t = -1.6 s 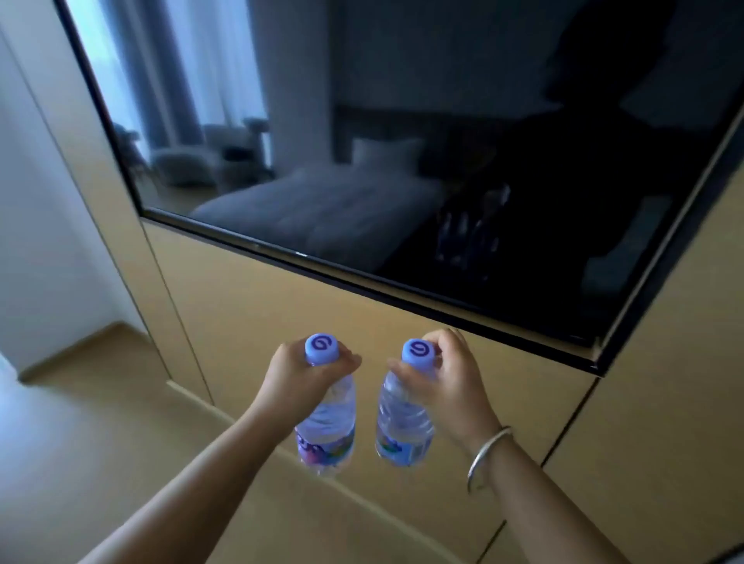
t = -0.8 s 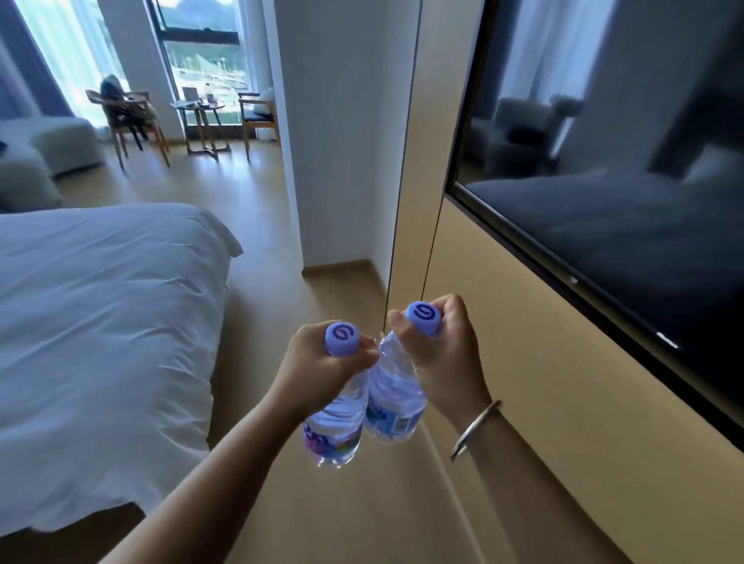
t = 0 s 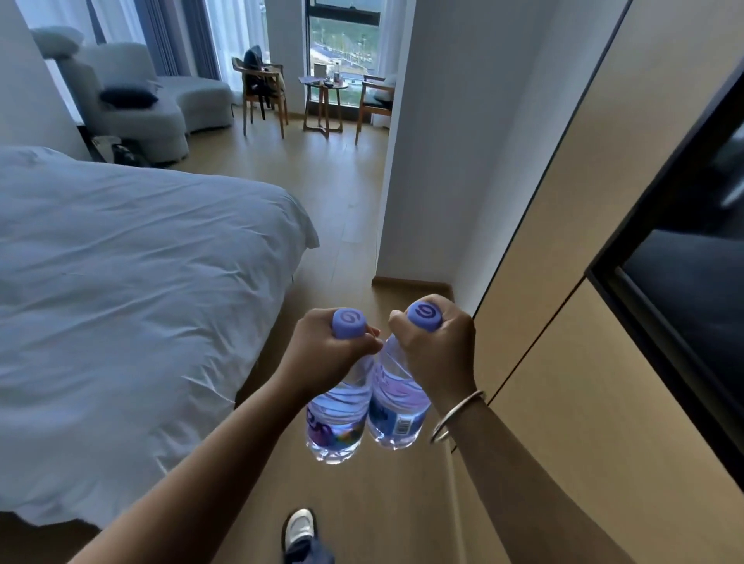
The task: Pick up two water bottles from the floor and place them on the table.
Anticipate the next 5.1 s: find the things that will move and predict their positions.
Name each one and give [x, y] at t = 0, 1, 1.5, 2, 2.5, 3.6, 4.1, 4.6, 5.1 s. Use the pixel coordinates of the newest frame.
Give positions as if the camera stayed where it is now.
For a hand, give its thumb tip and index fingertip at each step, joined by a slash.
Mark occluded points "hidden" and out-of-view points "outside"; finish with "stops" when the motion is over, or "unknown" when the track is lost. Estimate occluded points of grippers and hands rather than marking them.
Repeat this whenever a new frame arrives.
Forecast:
clear water bottle with purple cap: [338, 395] [303, 194] [318, 155] [306, 116] [319, 106] [331, 77] [342, 76] [365, 69] [385, 66]
clear water bottle with purple cap: [401, 384] [353, 198] [356, 154] [336, 124] [343, 110] [348, 83] [357, 78] [378, 74] [396, 68]
left hand: [380, 339]/[372, 342] [325, 167]/[315, 175] [332, 132]/[322, 139] [320, 99]/[312, 109] [330, 95]/[324, 99] [340, 69]/[335, 72] [350, 69]/[344, 72] [372, 64]/[367, 66] [393, 63]/[388, 66]
right hand: [391, 312]/[406, 326] [345, 169]/[350, 169] [345, 134]/[351, 129] [332, 106]/[335, 106] [341, 94]/[344, 95] [348, 70]/[350, 73] [357, 68]/[359, 68] [379, 65]/[381, 66] [401, 63]/[401, 61]

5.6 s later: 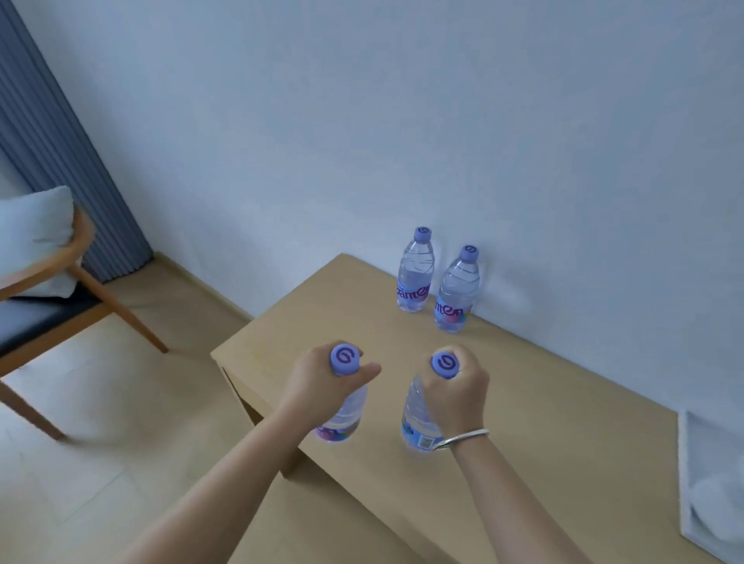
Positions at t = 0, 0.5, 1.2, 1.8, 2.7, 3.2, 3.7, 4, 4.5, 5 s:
clear water bottle with purple cap: [342, 401] [380, 324] [387, 297] [387, 300] hidden hidden hidden hidden hidden hidden
clear water bottle with purple cap: [425, 407] [426, 334] [423, 319] [431, 322] hidden hidden hidden hidden hidden hidden
left hand: [377, 361]/[360, 362] [407, 302]/[393, 303] [407, 301]/[405, 278] [408, 415]/[419, 381] unknown
right hand: [427, 360]/[438, 371] [434, 299]/[442, 305] [434, 291]/[440, 294] [477, 397]/[485, 392] unknown

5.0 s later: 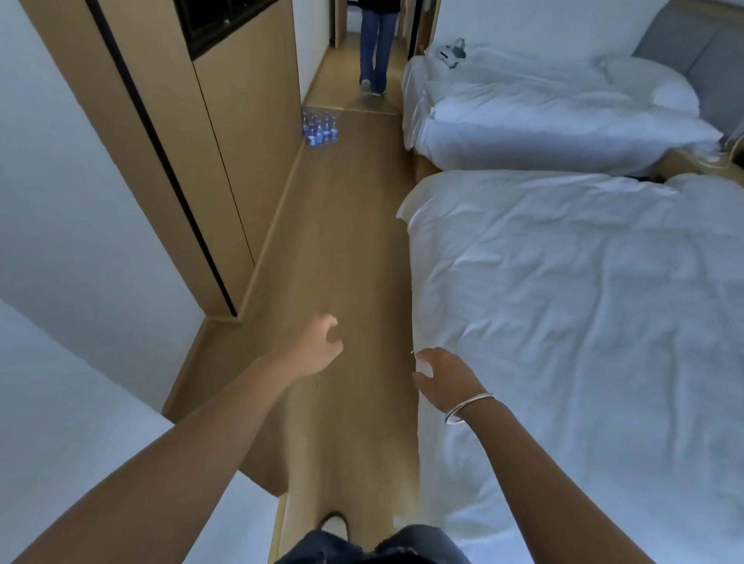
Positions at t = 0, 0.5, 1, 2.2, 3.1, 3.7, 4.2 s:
left hand: [341, 336]/[336, 315] [349, 246]/[340, 233] [365, 176]/[355, 171] [347, 94]/[342, 95] [331, 64]/[328, 67] [332, 60]/[329, 64] [333, 68]/[329, 73]
right hand: [415, 367]/[416, 350] [402, 260]/[405, 250] [408, 179]/[405, 177] [374, 100]/[374, 102] [355, 67]/[355, 69] stops

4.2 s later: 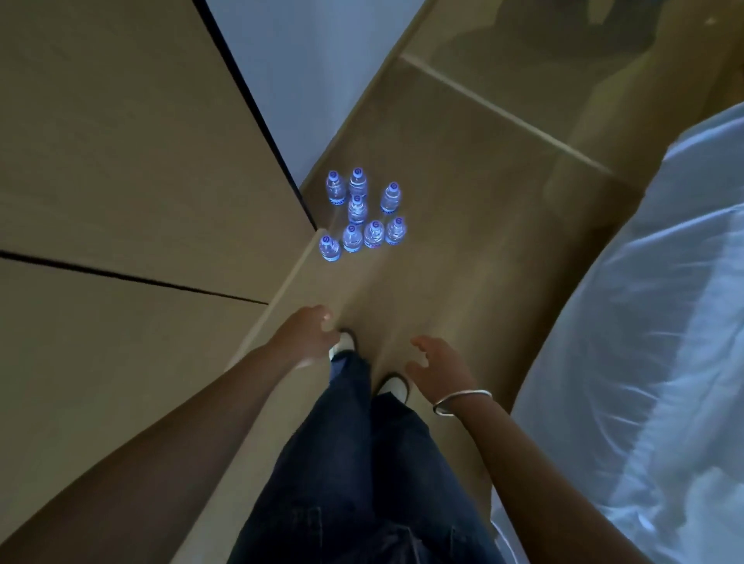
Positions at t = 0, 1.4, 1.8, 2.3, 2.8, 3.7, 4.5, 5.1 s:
clear water bottle with purple cap: [352, 238] [352, 235] [357, 242] [337, 249] [234, 291] outside hidden hidden
clear water bottle with purple cap: [374, 234] [374, 232] [376, 238] [379, 240] [286, 236] outside hidden hidden
left hand: [337, 330]/[328, 312] [364, 235]/[345, 225] [366, 239]/[357, 234] [349, 251]/[340, 246] [234, 270]/[219, 283] unknown
right hand: [411, 361]/[412, 344] [366, 237]/[378, 220] [371, 235]/[380, 225] [372, 239]/[377, 224] [271, 241]/[261, 224] unknown

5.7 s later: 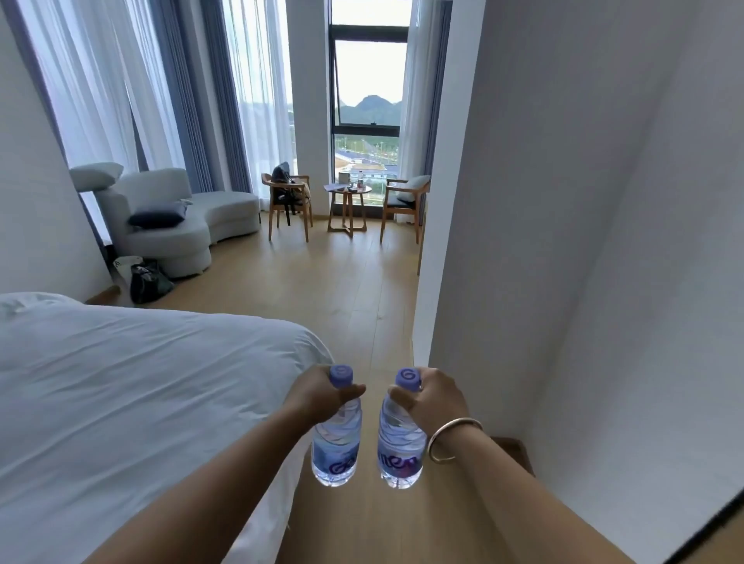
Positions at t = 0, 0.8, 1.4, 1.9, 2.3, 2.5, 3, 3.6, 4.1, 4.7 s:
clear water bottle with purple cap: [336, 430] [357, 279] [335, 235] [338, 225] [356, 207] [362, 202] [371, 189] [396, 190] [425, 182] [444, 181]
clear water bottle with purple cap: [401, 433] [390, 280] [364, 231] [362, 221] [377, 203] [382, 200] [390, 190] [413, 187] [441, 183] [450, 183]
left hand: [366, 385]/[352, 394] [370, 262]/[361, 263] [346, 224]/[336, 225] [347, 216]/[339, 217] [364, 199]/[356, 199] [369, 193]/[364, 194] [379, 182]/[374, 183] [404, 183]/[399, 184] [433, 177]/[427, 178] [451, 180]/[449, 178]
right hand: [389, 384]/[401, 396] [380, 264]/[391, 264] [360, 221]/[366, 219] [359, 211]/[365, 211] [373, 196]/[379, 196] [380, 192]/[385, 192] [390, 184]/[394, 183] [416, 182]/[419, 180] [442, 179]/[444, 179] [454, 182]/[454, 179]

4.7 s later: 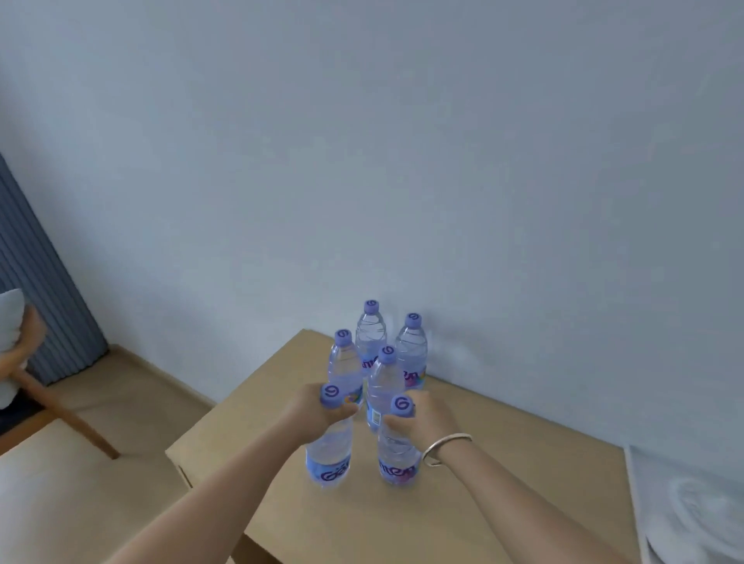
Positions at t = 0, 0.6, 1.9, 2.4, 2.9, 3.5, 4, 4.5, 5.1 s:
clear water bottle with purple cap: [330, 440] [334, 417] hidden hidden hidden hidden hidden hidden hidden

